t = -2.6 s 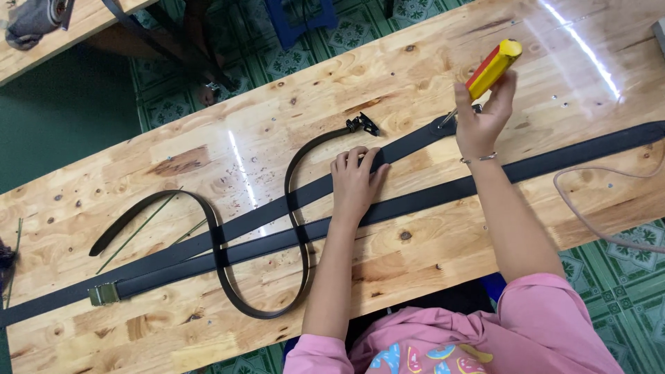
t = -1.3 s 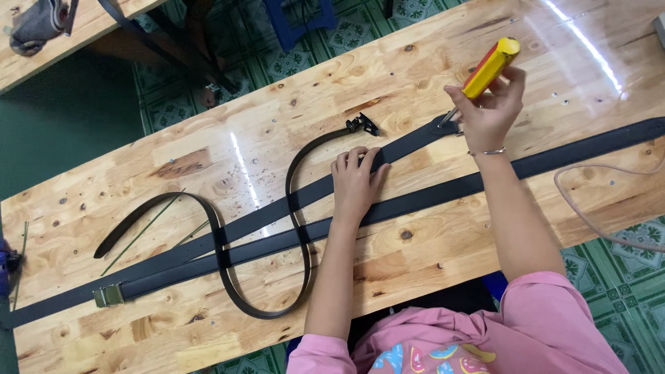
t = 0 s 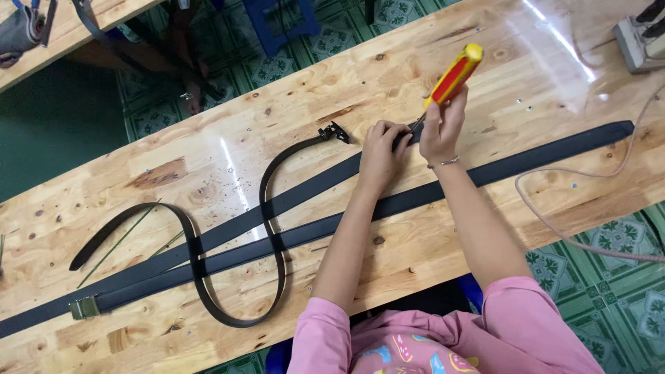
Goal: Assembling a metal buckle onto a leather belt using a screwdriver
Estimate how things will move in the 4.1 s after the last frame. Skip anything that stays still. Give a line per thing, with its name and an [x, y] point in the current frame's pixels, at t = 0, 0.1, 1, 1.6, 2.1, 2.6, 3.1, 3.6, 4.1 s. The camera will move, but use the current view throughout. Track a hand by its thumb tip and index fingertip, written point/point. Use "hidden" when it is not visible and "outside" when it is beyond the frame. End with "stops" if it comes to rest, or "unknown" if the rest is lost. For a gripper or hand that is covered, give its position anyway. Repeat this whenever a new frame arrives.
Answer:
yellow and red screwdriver: [448, 83] [449, 83] [512, 82] [508, 82] [488, 83] [439, 112] [459, 95] [447, 99] [437, 101]
metal pin buckle with black tab: [418, 129] [418, 129] [418, 129] [418, 129] [418, 129] [421, 125] [428, 110] [417, 115] [412, 117]
left hand: [409, 137]/[408, 130] [410, 136]/[407, 131] [388, 127]/[390, 120] [386, 132]/[388, 127] [416, 147]/[404, 126] [414, 139]/[400, 123] [414, 141]/[407, 125] [404, 138]/[408, 114] [401, 139]/[406, 119]
right hand: [436, 101]/[442, 82] [421, 90]/[445, 72] [521, 70]/[503, 68] [516, 69]/[499, 68] [483, 72]/[479, 89] [415, 144]/[425, 118] [426, 113]/[445, 104] [416, 119]/[436, 110] [404, 118]/[425, 110]

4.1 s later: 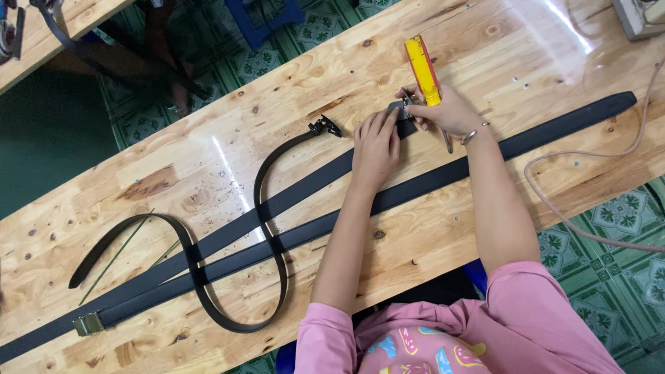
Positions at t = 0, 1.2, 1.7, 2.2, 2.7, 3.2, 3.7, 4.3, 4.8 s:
left hand: [394, 130]/[398, 109] [391, 130]/[395, 109] [389, 121]/[394, 109] [382, 123]/[389, 101] [395, 120]/[394, 112] [393, 117]/[395, 107] [394, 118]/[393, 108] [393, 120]/[395, 113] [390, 116]/[393, 109]
right hand: [396, 109]/[417, 99] [399, 110]/[418, 101] [400, 127]/[417, 107] [399, 115]/[409, 107] [406, 104]/[419, 97] [399, 108]/[414, 100] [395, 112]/[413, 102] [395, 110]/[400, 98] [395, 113]/[402, 99]

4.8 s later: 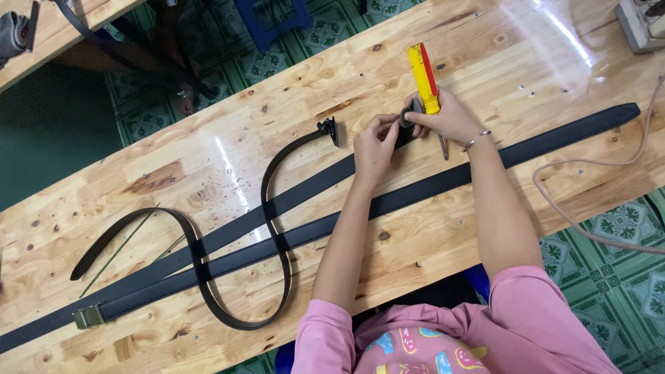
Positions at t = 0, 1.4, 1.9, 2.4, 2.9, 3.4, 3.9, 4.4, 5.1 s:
yellow and red screwdriver: [429, 97] [417, 107] [422, 105] [443, 89] [432, 100] [436, 102] [430, 104] [440, 103] [436, 96]
metal pin buckle with black tab: [409, 114] [403, 120] [406, 116] [424, 103] [420, 125] [422, 127] [415, 123] [427, 119] [422, 114]
left hand: [397, 120]/[400, 114] [399, 128]/[397, 115] [400, 125]/[396, 114] [420, 139]/[400, 123] [418, 139]/[405, 125] [417, 139]/[406, 127] [416, 136]/[403, 127] [408, 133]/[407, 121] [408, 130]/[405, 125]
right hand: [402, 118]/[409, 104] [401, 127]/[406, 114] [402, 122]/[410, 110] [422, 100]/[434, 94] [414, 121]/[423, 110] [415, 121]/[428, 110] [414, 132]/[419, 112] [423, 138]/[428, 110] [416, 116]/[424, 99]

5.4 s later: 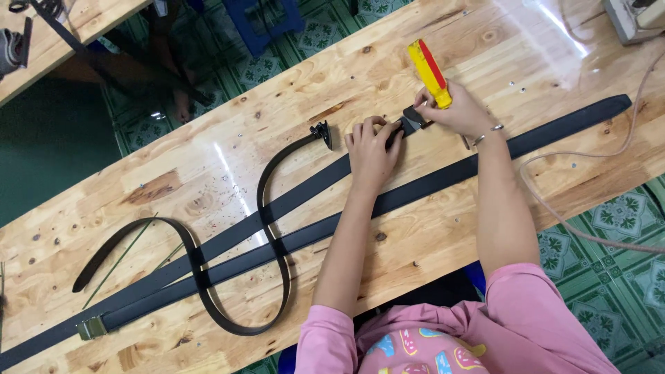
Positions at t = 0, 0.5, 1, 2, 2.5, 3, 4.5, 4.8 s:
yellow and red screwdriver: [437, 90] [423, 101] [419, 103] [400, 95] [417, 112] [406, 128] [413, 112] [415, 114]
metal pin buckle with black tab: [418, 116] [408, 123] [409, 120] [397, 126] [400, 120] [415, 107] [409, 115] [413, 117]
left hand: [402, 132]/[398, 126] [398, 134]/[397, 121] [402, 131]/[400, 127] [399, 144]/[397, 126] [397, 146]/[396, 126] [401, 151]/[398, 134] [429, 362]/[466, 349] [427, 263]/[444, 244]
right hand: [417, 110]/[427, 101] [405, 126]/[408, 108] [404, 126]/[409, 112] [382, 112]/[389, 103] [403, 124]/[411, 113] [412, 133]/[410, 121] [400, 129]/[401, 112] [404, 131]/[402, 116]

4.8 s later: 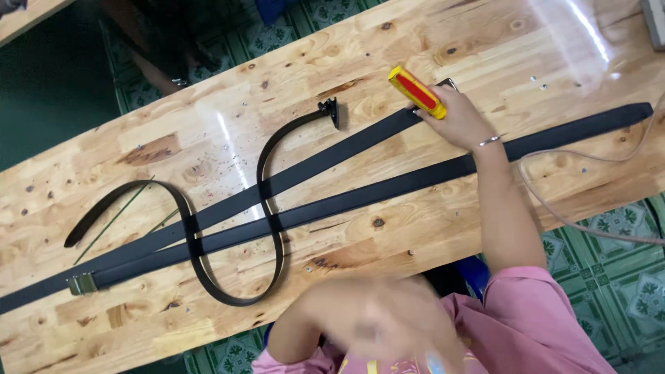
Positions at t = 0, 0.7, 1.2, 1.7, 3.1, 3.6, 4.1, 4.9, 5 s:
yellow and red screwdriver: [428, 101] [473, 62] [487, 69] [484, 69] [448, 76] [431, 66] [441, 60] [429, 64] [432, 64]
left hand: [424, 254]/[443, 236] [404, 139]/[406, 117] [406, 136]/[408, 113] [404, 136]/[408, 113] [405, 139]/[410, 115] [411, 135]/[409, 114] stops
right hand: [414, 117]/[414, 101] [464, 72]/[459, 71] [463, 77]/[466, 73] [459, 78]/[459, 73] [409, 89]/[435, 75] [397, 50]/[426, 28] [433, 64]/[444, 17] [436, 61]/[428, 2] [428, 53]/[431, 25]

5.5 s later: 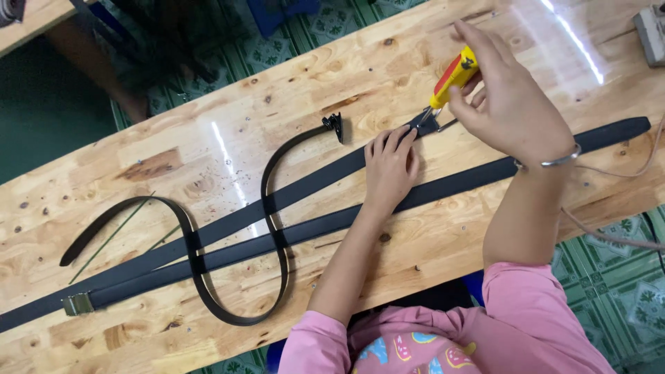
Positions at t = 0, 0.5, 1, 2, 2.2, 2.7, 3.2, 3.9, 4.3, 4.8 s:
yellow and red screwdriver: [448, 84] [450, 88] [447, 84] [439, 92] [438, 93] [442, 90] [448, 90] [450, 82] [451, 82] [457, 87]
right hand: [455, 87]/[452, 27] [449, 83]/[446, 45] [453, 83]/[449, 37] [431, 91]/[432, 65] [440, 94]/[431, 49] [436, 82]/[437, 64] [461, 89]/[450, 40] [466, 85]/[458, 37] [465, 83]/[459, 31] [458, 77]/[462, 52]

